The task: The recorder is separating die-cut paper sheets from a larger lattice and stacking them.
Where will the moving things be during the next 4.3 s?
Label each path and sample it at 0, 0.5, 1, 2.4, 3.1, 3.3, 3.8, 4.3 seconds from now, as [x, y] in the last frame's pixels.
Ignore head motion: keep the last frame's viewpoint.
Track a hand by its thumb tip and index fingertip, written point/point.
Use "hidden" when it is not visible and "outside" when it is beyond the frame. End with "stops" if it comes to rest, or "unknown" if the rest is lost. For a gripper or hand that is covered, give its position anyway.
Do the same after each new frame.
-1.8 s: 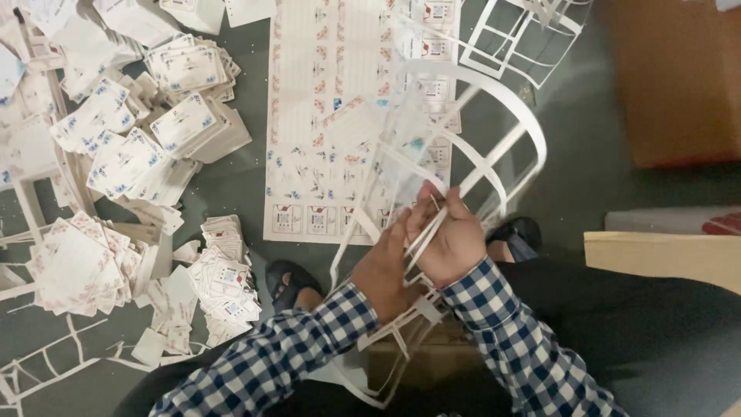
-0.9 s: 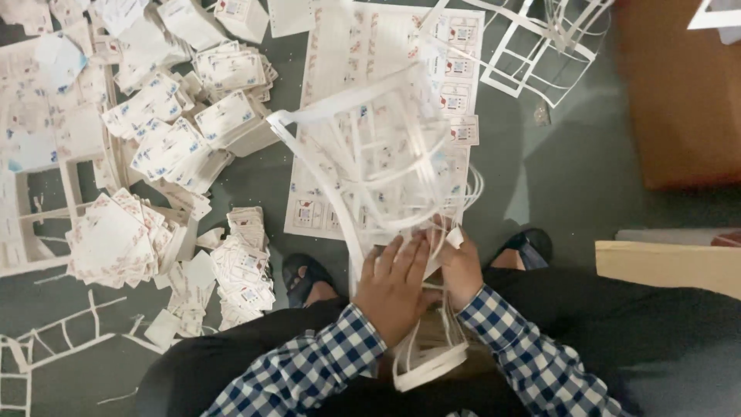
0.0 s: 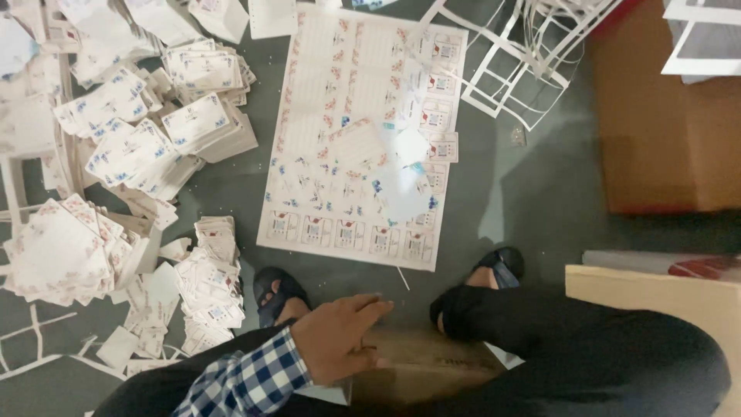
left hand: [381, 366]/[385, 306] [369, 312]/[359, 283] [370, 306]/[366, 283] [373, 222]/[368, 211] [417, 173]/[407, 147] [425, 168]/[408, 134] [388, 216]/[400, 201] [391, 206]/[401, 188]

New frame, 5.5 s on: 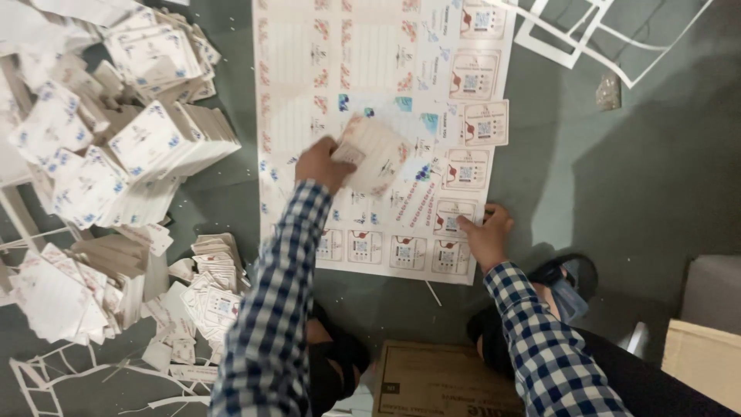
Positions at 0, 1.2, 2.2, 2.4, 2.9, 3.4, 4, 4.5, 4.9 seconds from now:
pink floral lined card: [373, 155] [23, 280] [39, 305] stops
small QR code card: [348, 154] [19, 320] [220, 275] [215, 283] [203, 302] stops
small white card with blue flowers: [301, 187] [301, 187] [301, 187] [301, 187] [306, 189] [194, 67] hidden hidden hidden
paper strip with red pattern: [413, 202] [413, 202] [413, 202] [413, 202] [413, 202] [413, 202] [423, 200] [426, 216] [221, 235]
left hand: [353, 167]/[336, 153] [42, 317]/[40, 310] [207, 283]/[188, 271] [192, 293]/[135, 287] [315, 202]/[265, 189] [168, 66]/[172, 70] [405, 215]/[398, 194] [414, 240]/[412, 233] [240, 280]/[236, 267]
right hand: [461, 218]/[486, 208] [359, 265]/[357, 258] [383, 258]/[381, 255] [391, 251]/[390, 248] [409, 233]/[421, 225] [401, 231]/[426, 218] [417, 225]/[435, 209] [437, 224]/[436, 231] [406, 223]/[405, 220]

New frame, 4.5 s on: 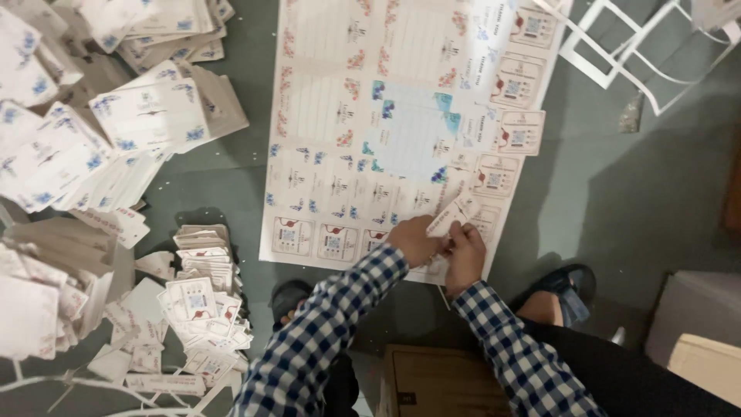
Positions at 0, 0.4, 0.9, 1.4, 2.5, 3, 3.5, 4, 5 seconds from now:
stack of large printed die-cut sheets: [405, 112] [405, 112] [405, 112] [405, 112] [405, 112] [405, 112] [405, 112] [405, 112] [410, 73]
paper strip with red pattern: [453, 214] [227, 222] [139, 341] [185, 331] hidden hidden hidden hidden hidden
light blue floral lined card: [417, 133] [417, 133] [417, 133] [438, 125] hidden hidden hidden hidden hidden
bunch of QR code cards: hidden hidden [526, 128] [526, 128] [526, 128] [507, 110] [504, 67] [500, 72] [503, 62]
left hand: [444, 240]/[437, 231] [245, 273]/[240, 258] [157, 344]/[122, 354] [425, 165]/[459, 99] outside [519, 135]/[538, 85] [514, 86]/[537, 37] [505, 97]/[536, 39] [514, 83]/[541, 25]
right hand: [458, 222]/[456, 229] [434, 221]/[430, 218] [451, 219]/[452, 216] [469, 209]/[476, 197] [531, 180]/[539, 172] [522, 134]/[532, 126] [530, 127]/[540, 101] [517, 112]/[531, 92] [527, 71]/[519, 65]

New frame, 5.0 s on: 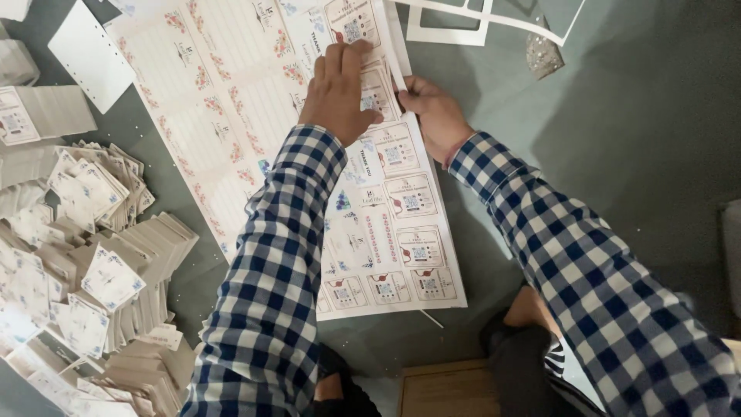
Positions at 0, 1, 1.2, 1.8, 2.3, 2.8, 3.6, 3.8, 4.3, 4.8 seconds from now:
stack of large printed die-cut sheets: [292, 153] [293, 155] [295, 155] [294, 152] [294, 152] [299, 154] [302, 162] stops
bunch of QR code cards: [373, 95] [385, 105] [398, 110] [390, 167] [395, 170] [417, 216] [421, 262] [429, 264] [425, 300] [426, 317]
left hand: [379, 122]/[367, 55] [387, 128]/[381, 53] [388, 125]/[389, 58] [388, 179]/[371, 146] [392, 176]/[388, 156] [409, 222]/[403, 200] [416, 275]/[416, 239] [416, 270]/[417, 244] [415, 317]/[415, 283] [413, 322]/[416, 317]
right hand: [399, 93]/[389, 89] [397, 63]/[380, 66] [404, 63]/[383, 70] [418, 141]/[410, 141] [419, 142]/[407, 142] [428, 192]/[418, 187] [439, 246]/[429, 244] [445, 238]/[433, 245] [442, 282]/[437, 270] [447, 266]/[435, 270]

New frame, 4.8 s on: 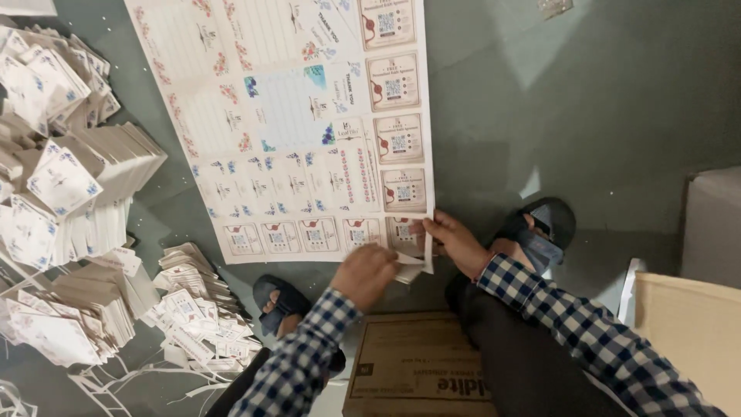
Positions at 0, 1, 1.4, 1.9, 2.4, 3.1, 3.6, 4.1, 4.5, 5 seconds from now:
stack of large printed die-cut sheets: [289, 93] [302, 121] [310, 115] [292, 117] [305, 123] [308, 117] [303, 123] [300, 118] stops
bunch of QR code cards: [402, 266] [354, 269] [360, 246] [356, 229] [219, 282] [190, 312] [219, 350] stops
small white thank-you card: hidden hidden hidden hidden [362, 226] [362, 226] [362, 226] [376, 249] [338, 227] [323, 85]
left hand: [389, 270]/[393, 264] [346, 283]/[340, 242] [351, 255]/[342, 227] [343, 234]/[328, 218] [213, 290]/[187, 275] [182, 336]/[153, 332] [224, 319]/[209, 284] [345, 275]/[356, 250] [328, 251]/[323, 238] [331, 175]/[308, 155]
right hand: [427, 218]/[414, 222] [418, 239]/[404, 251] [396, 257]/[390, 240] [368, 274]/[372, 251] [395, 250]/[382, 243] [388, 251]/[386, 250] [386, 260]/[384, 250] stops

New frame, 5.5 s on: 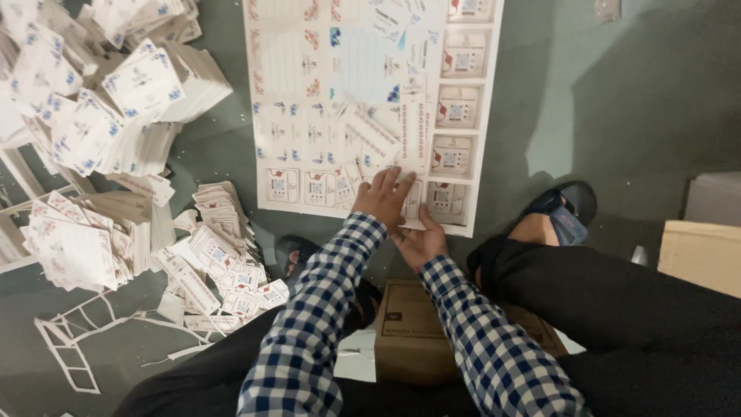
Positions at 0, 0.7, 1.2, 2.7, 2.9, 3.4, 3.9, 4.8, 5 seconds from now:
stack of large printed die-cut sheets: [370, 67] [376, 71] [362, 65] [366, 71] [370, 72] [372, 77] [380, 72] stops
small bunch of QR code cards: hidden [349, 180] [349, 180] [330, 147] [333, 147] [334, 150] [340, 161] [368, 205] [381, 208]
left hand: [401, 223]/[410, 173] [401, 218]/[412, 184] [391, 223]/[400, 215] [344, 172]/[312, 134] [351, 170]/[313, 136] [350, 167]/[312, 140] [334, 146]/[322, 134] [358, 202]/[364, 183] [361, 204]/[373, 190]
right hand: [423, 204]/[411, 200] [429, 203]/[411, 200] [409, 205]/[404, 194] [378, 210]/[377, 205] [374, 209]/[373, 208] [375, 210]/[374, 206] [380, 208]/[377, 203] [397, 200]/[380, 196] [401, 200]/[384, 196]

